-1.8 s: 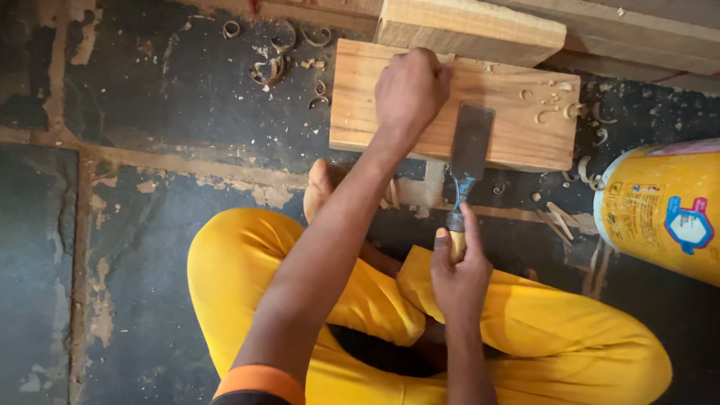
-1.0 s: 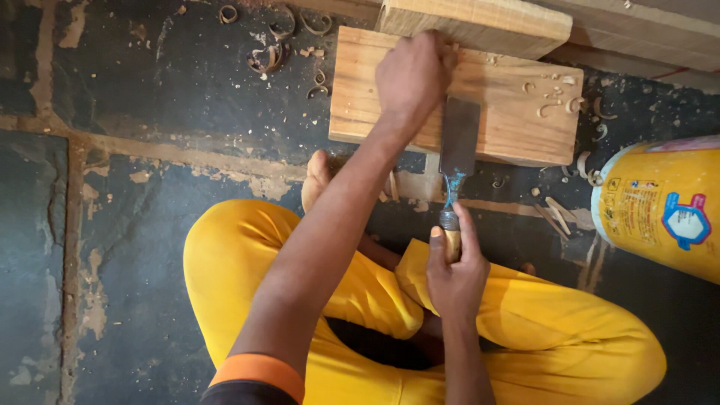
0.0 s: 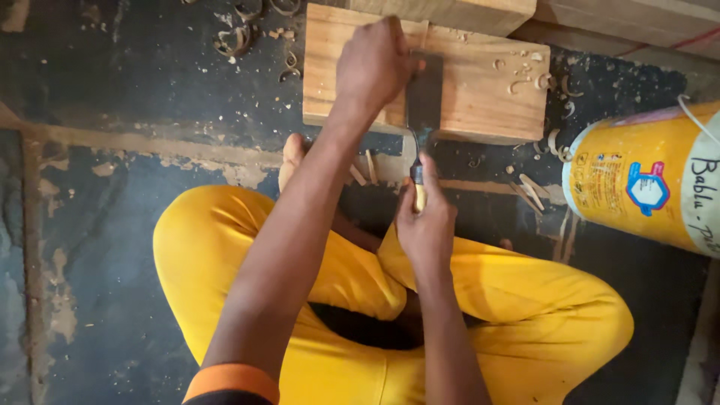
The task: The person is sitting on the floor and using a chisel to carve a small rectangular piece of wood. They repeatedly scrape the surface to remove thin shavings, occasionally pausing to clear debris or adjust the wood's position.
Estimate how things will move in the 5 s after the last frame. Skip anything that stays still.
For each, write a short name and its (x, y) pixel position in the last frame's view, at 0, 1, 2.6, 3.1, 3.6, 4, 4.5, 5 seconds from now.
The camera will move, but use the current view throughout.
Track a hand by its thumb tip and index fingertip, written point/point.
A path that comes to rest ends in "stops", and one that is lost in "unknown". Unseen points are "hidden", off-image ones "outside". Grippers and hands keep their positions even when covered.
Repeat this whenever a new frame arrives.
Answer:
wide chisel with wooden handle: (422, 133) (414, 120) hidden hidden hidden (444, 159) (434, 145) (430, 132)
left hand: (420, 65)/(395, 55) (418, 71)/(392, 47) (298, 43)/(307, 17) (286, 31)/(297, 9) (379, 31)/(391, 18) (422, 44)/(443, 34) (422, 42)/(432, 40) (419, 55)/(438, 29)
right hand: (410, 183)/(424, 153) (401, 168)/(414, 139) unknown

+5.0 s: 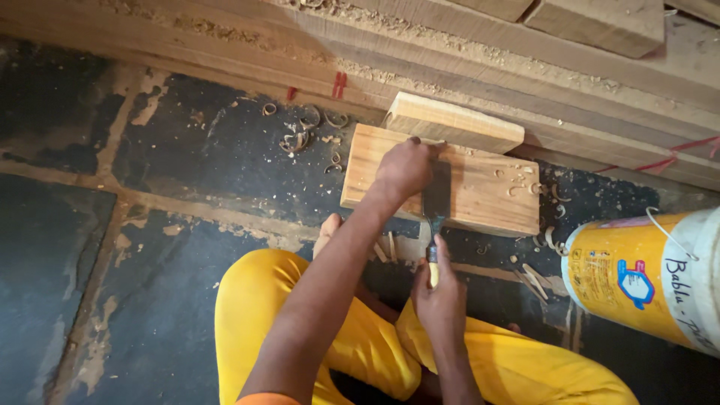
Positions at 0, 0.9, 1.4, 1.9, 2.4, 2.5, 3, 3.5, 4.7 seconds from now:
wide chisel with wooden handle: (435, 223) (438, 210) (448, 212) (459, 244) (461, 245) (462, 244) (459, 244) stops
left hand: (428, 163)/(443, 145) (438, 192)/(435, 193) (421, 194)/(433, 169) (425, 164)/(436, 157) (429, 161)/(425, 156) (432, 160)/(428, 154) (433, 151)/(432, 149) (433, 166)/(437, 159) (427, 179)/(429, 177)
right hand: (423, 260)/(438, 233) (423, 247)/(442, 226) (435, 247)/(452, 223) (448, 285)/(464, 264) (448, 286)/(465, 263) (448, 285)/(466, 262) (445, 285)/(463, 260) stops

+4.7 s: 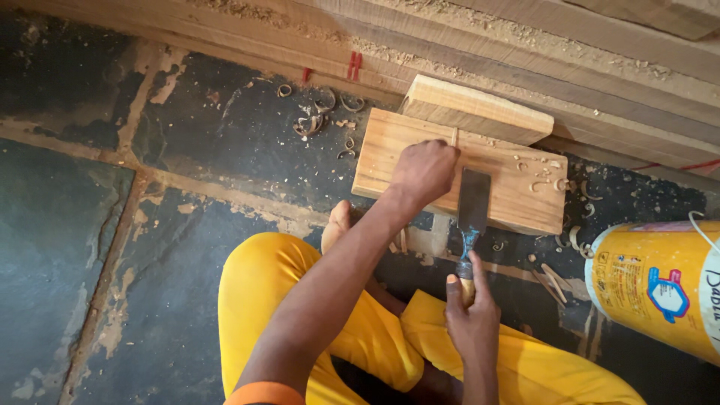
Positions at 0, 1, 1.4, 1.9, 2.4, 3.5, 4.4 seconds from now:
wide chisel with wooden handle: (470, 234) (472, 233) (468, 239) (459, 235) (457, 235) (451, 193) (477, 233)
left hand: (443, 167)/(446, 164) (441, 162)/(457, 151) (436, 163)/(452, 157) (447, 164)/(458, 155) (443, 165)/(456, 156) (454, 186)/(454, 175) (446, 171)/(454, 159)
right hand: (451, 277)/(474, 251) (453, 276)/(475, 254) (456, 284)/(475, 262) (448, 280)/(466, 258) (447, 279)/(464, 254) (436, 234)/(455, 206) (458, 275)/(481, 252)

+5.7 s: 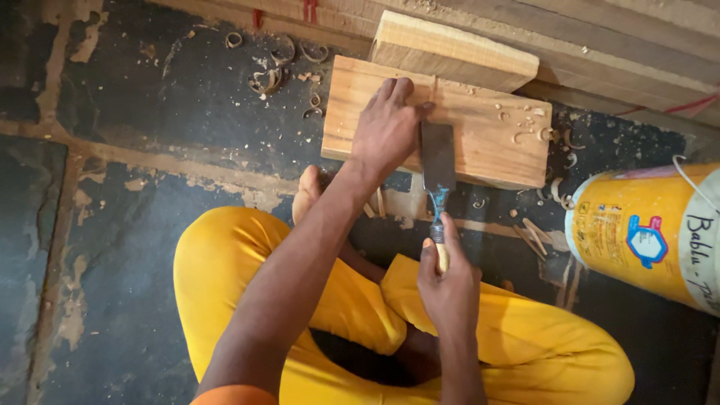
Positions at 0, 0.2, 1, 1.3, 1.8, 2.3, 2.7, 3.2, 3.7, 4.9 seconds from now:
wide chisel with wooden handle: (439, 195) (438, 195) (437, 191) (435, 190) (433, 161) (426, 142) (449, 197) (439, 198) (433, 186) (438, 192)
small thin wooden peg: (434, 90) (432, 91) (420, 91) (420, 91) (420, 91) (423, 91) (426, 91) (430, 94) stops
left hand: (412, 121)/(432, 107) (408, 126)/(430, 106) (438, 187)/(434, 161) (440, 179)/(435, 157) (437, 150)/(435, 128) (429, 126)/(434, 96) (406, 122)/(433, 101) (412, 121)/(432, 108) (421, 130)/(428, 104) (407, 117)/(428, 95)
right hand: (429, 244)/(445, 213) (428, 244)/(444, 213) (429, 239)/(445, 207) (423, 240)/(439, 210) (417, 208)/(434, 180) (414, 185)/(431, 158) (436, 239)/(455, 213) (427, 243)/(443, 217) (420, 230)/(437, 200) (427, 242)/(443, 216)

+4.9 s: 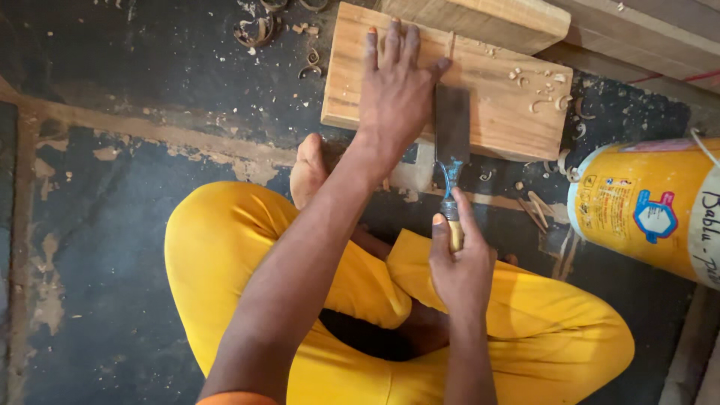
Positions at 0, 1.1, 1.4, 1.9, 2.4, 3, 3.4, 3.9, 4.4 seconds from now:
wide chisel with wooden handle: (452, 166) (442, 123) (442, 110) (464, 179) (446, 169) (446, 143) (447, 109) (501, 149) (451, 140)
left hand: (421, 80)/(445, 55) (435, 105)/(451, 71) (437, 106)/(449, 68) (418, 83)/(450, 54) (418, 82)/(450, 59) (418, 86)/(455, 61) (437, 117)/(452, 70) (441, 86)/(439, 78) (406, 69)/(413, 51)
right hand: (439, 220)/(456, 192) (425, 173)/(443, 139) (425, 158)/(446, 126) (448, 226)/(469, 198) (432, 217)/(452, 189) (432, 193)/(450, 160) (430, 161)/(450, 133) (476, 182)/(502, 158) (451, 177)/(459, 146)

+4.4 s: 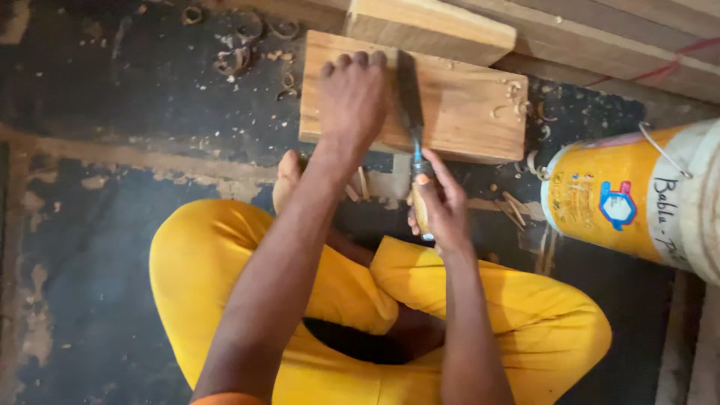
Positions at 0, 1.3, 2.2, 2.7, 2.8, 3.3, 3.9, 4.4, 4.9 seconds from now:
wide chisel with wooden handle: (417, 144) (314, 182) (424, 194) (421, 194) (423, 194) (423, 193) (421, 194) (415, 187) (414, 183)
small thin wooden peg: hidden outside hidden hidden hidden hidden hidden hidden (470, 200)
left hand: (370, 83)/(374, 67) outside (363, 135)/(368, 116) (375, 147)/(378, 143) (377, 145)/(380, 141) (370, 141)/(373, 131) (454, 158)/(466, 154) (532, 199)/(526, 189) (500, 182)/(513, 175)
right hand: (420, 178)/(426, 149) (332, 222)/(328, 185) (433, 228)/(417, 205) (423, 221)/(412, 198) (424, 220)/(413, 198) (421, 215)/(411, 197) (416, 213)/(408, 200) (406, 209)/(399, 198) (406, 210)/(402, 195)

